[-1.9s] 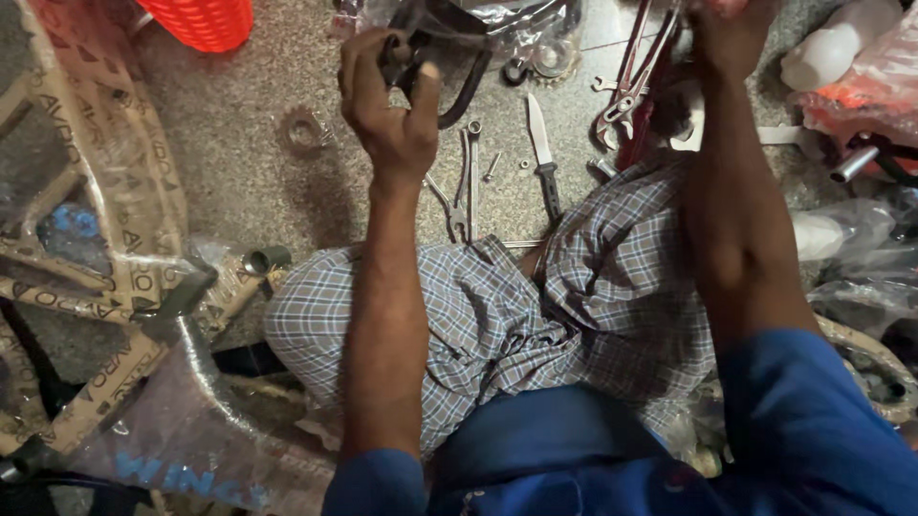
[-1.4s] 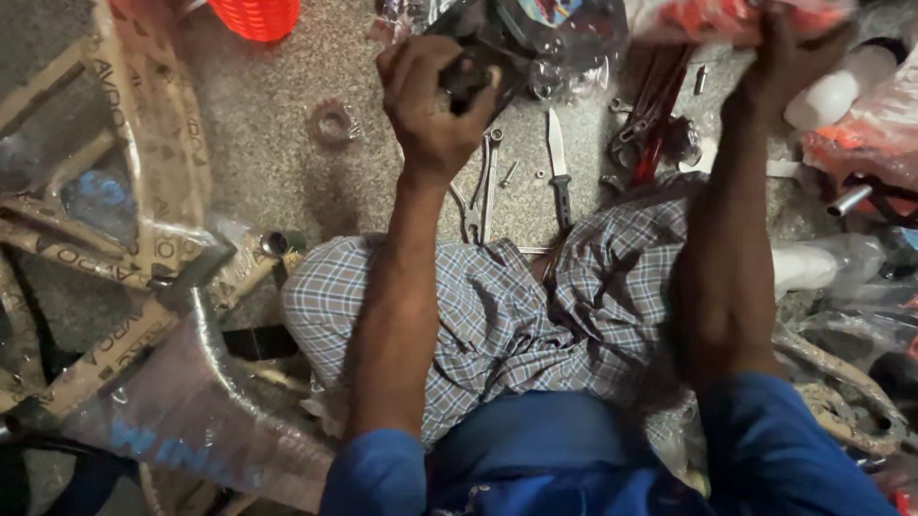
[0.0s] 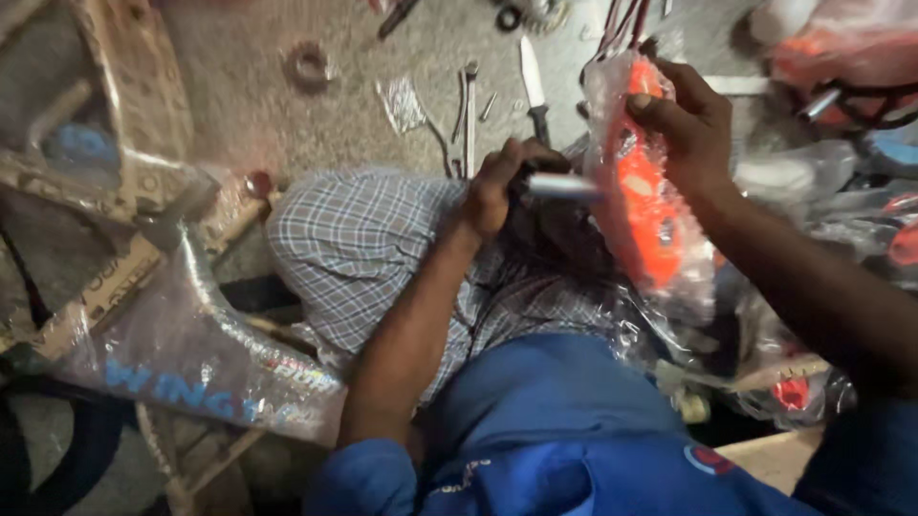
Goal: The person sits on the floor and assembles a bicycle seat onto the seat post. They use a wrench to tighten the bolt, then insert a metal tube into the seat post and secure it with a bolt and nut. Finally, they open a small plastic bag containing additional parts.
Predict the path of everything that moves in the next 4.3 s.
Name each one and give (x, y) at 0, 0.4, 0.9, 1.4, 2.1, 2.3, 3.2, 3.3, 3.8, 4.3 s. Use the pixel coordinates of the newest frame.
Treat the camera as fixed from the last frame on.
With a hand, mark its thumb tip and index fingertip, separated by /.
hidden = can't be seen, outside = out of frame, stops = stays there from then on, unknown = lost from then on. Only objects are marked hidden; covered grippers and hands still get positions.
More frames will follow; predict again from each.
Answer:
orange plastic-wrapped bicycle saddle with metal post: (641, 175) (583, 184) (546, 173) (569, 149) (508, 168) (510, 153) outside outside outside outside
black tubular backrest frame with wrapped pad: (574, 244) (617, 247) (610, 206) (493, 161) (576, 242) (571, 232) outside outside outside outside
left hand: (500, 143)/(562, 166) (492, 119)/(534, 151) (478, 115)/(523, 137) (461, 114)/(486, 104) (436, 149)/(462, 148) (445, 143)/(450, 131) outside (463, 1)/outside (463, 1)/outside (492, 1)/(468, 0)
right hand: (646, 108)/(645, 77) (566, 161)/(591, 122) (521, 155)/(539, 126) (568, 96)/(552, 115) (487, 141)/(492, 114) (479, 125)/(488, 105) outside outside (503, 22)/outside outside

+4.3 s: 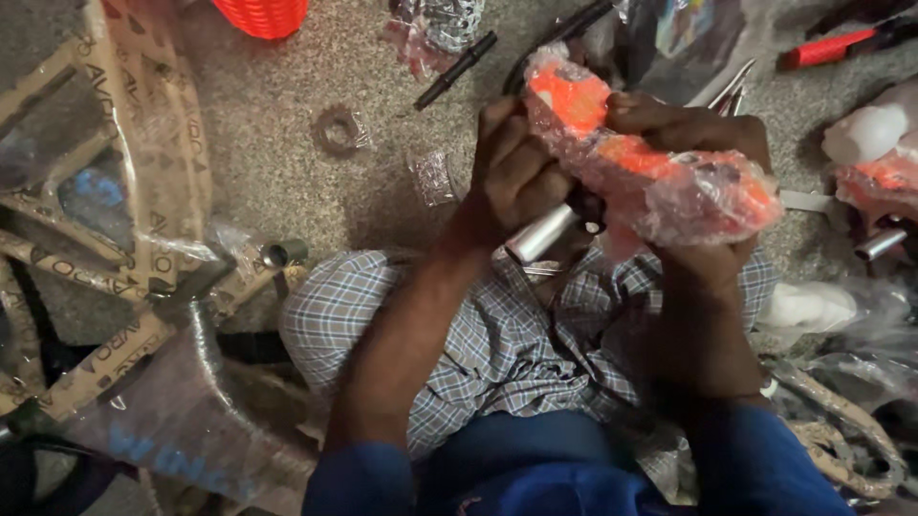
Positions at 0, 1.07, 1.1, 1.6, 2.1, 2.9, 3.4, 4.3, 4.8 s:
orange plastic-wrapped bicycle saddle with metal post: (645, 165) (706, 106) (700, 112) (593, 58) (587, 54) (539, 65) (505, 51) (511, 57) (517, 63)
black tubular backrest frame with wrapped pad: (617, 36) (566, 77) (553, 78) (473, 38) (510, 38) (425, 66) (402, 60) (397, 58) (410, 54)
small steel bolt: (532, 204) (532, 204) (532, 204) hidden hidden hidden (526, 163) (549, 127) hidden
left hand: (598, 182)/(567, 167) (570, 177)/(640, 199) (563, 168)/(633, 191) (569, 134)/(564, 110) (578, 133)/(558, 103) (520, 94)/(515, 102) (491, 88)/(502, 93) (491, 100)/(500, 96) (506, 102)/(510, 105)
right hand: (640, 207)/(673, 137) (752, 138)/(790, 103) (734, 148)/(770, 113) (683, 72)/(679, 47) (674, 69)/(653, 55) (525, 202)/(525, 192) (530, 183)/(527, 170) (571, 107)/(567, 112) (539, 107)/(535, 109)

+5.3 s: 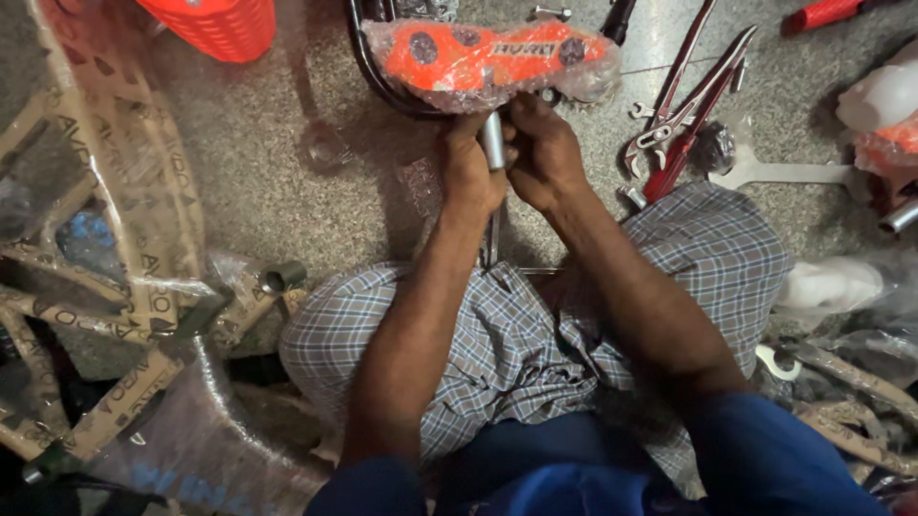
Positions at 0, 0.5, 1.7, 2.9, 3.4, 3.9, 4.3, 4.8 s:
orange plastic-wrapped bicycle saddle with metal post: (488, 60) (491, 58) (502, 66) (499, 71) (498, 65) (497, 65) (495, 73) (509, 91)
black tubular backrest frame with wrapped pad: (370, 64) (375, 64) (398, 80) (401, 85) (410, 67) (418, 74) (414, 87) (418, 104)
left hand: (482, 105)/(487, 103) (484, 101)/(490, 103) (474, 90)/(477, 87) (465, 93)/(480, 90) (479, 87)/(478, 87) (489, 87)/(494, 103) (479, 84)/(486, 94) (471, 89)/(480, 98)
right hand: (516, 103)/(511, 96) (515, 109)/(511, 97) (541, 192)/(539, 187) (528, 195)/(532, 199) (518, 222)/(518, 211) (514, 234)/(502, 212) (516, 228)/(508, 215) (527, 217)/(532, 207)

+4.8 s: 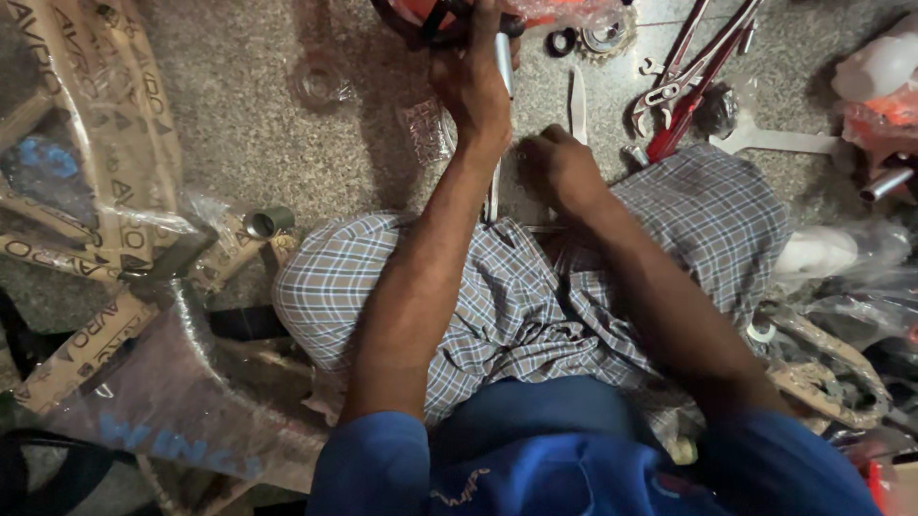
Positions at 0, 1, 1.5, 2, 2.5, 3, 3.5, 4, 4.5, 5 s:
orange plastic-wrapped bicycle saddle with metal post: (524, 9) outside outside outside outside outside outside outside outside outside
black tubular backrest frame with wrapped pad: (423, 17) outside outside outside outside outside outside outside outside outside
left hand: (484, 1)/(490, 17) (490, 3)/(496, 10) (539, 31)/(535, 48) (519, 30)/(515, 33) (513, 22)/(506, 19) (504, 18)/(511, 12) (529, 32)/(519, 16) (532, 38)/(528, 27) (544, 35)/(531, 13) (548, 42)/(544, 27)
right hand: (524, 166)/(530, 156) (522, 166)/(522, 153) (557, 48)/(554, 58) (544, 46)/(549, 39) (539, 47)/(545, 28) (561, 67)/(597, 5) (559, 57)/outside (554, 49)/(590, 2) (568, 37)/outside (571, 41)/outside

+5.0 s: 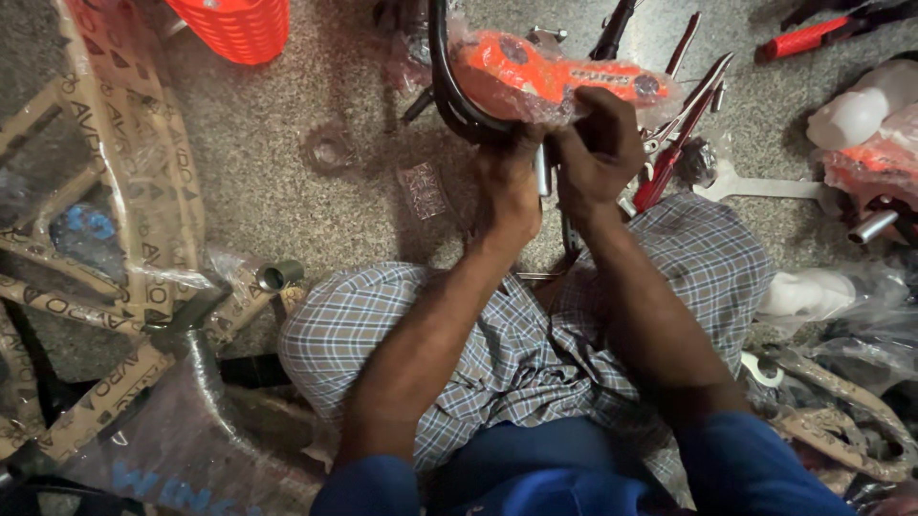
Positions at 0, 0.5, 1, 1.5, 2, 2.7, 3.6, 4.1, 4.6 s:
orange plastic-wrapped bicycle saddle with metal post: (552, 79) (551, 75) (530, 80) (477, 58) (507, 49) (529, 38) (547, 72) (556, 73) (546, 76)
black tubular backrest frame with wrapped pad: (442, 72) (431, 67) (411, 59) (352, 60) (384, 54) (386, 33) (436, 56) (446, 54) (447, 56)
slim steel ring wrench: (498, 244) (498, 244) (498, 244) (494, 219) (525, 176) (597, 155) (555, 188) (615, 149) (561, 195)
left hand: (537, 123)/(535, 109) (541, 122)/(529, 107) (527, 119)/(491, 92) (496, 110)/(486, 90) (500, 99)/(488, 107) (514, 88)/(505, 68) (537, 110)/(526, 105) (539, 113)/(529, 114) (539, 118)/(529, 129)
right hand: (558, 121)/(585, 86) (558, 123)/(589, 83) (599, 141)/(596, 103) (492, 224)/(507, 209) (529, 201)/(527, 184) (582, 134)/(579, 138) (559, 175)/(540, 191) (636, 139)/(643, 146) (558, 195)/(538, 225)

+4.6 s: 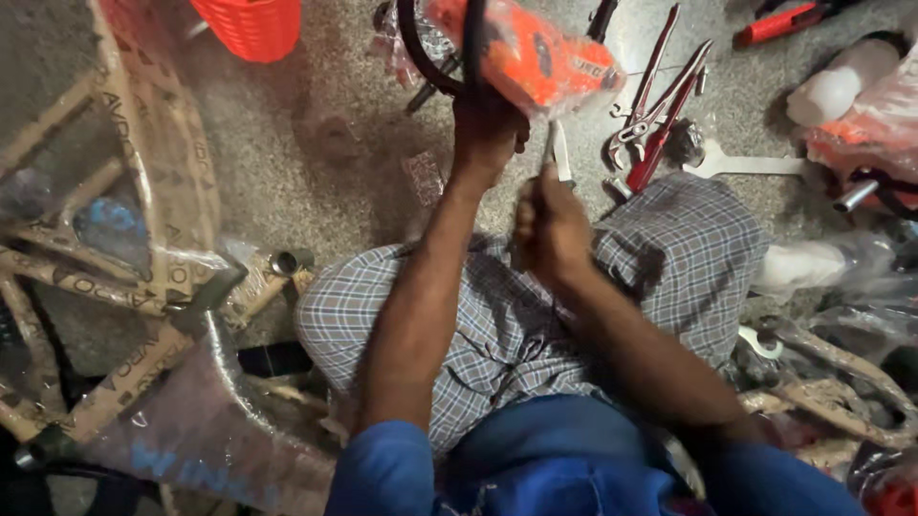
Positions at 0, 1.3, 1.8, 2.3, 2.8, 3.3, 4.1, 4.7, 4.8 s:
orange plastic-wrapped bicycle saddle with metal post: (534, 60) (532, 54) (542, 54) (396, 56) (464, 84) (488, 96) (488, 92) (482, 100) (478, 91)
black tubular backrest frame with wrapped pad: (442, 46) (422, 50) (450, 39) (434, 17) outside outside outside outside outside
slim steel ring wrench: (549, 155) (585, 101) (542, 147) (533, 140) (549, 205) stops
left hand: (529, 100)/(521, 111) (523, 98)/(512, 95) (527, 105)/(516, 95) (423, 82)/(405, 46) (458, 87)/(443, 54) (498, 83)/(483, 55) (488, 83)/(475, 59) stops
right hand: (550, 170)/(532, 199) (606, 107)/(613, 128) (558, 164)/(535, 189) (539, 157)/(547, 162) (541, 126)/(552, 106) (493, 156)/(552, 71) (496, 164)/(539, 94) (509, 169)/(552, 78) (533, 139)/(556, 74)

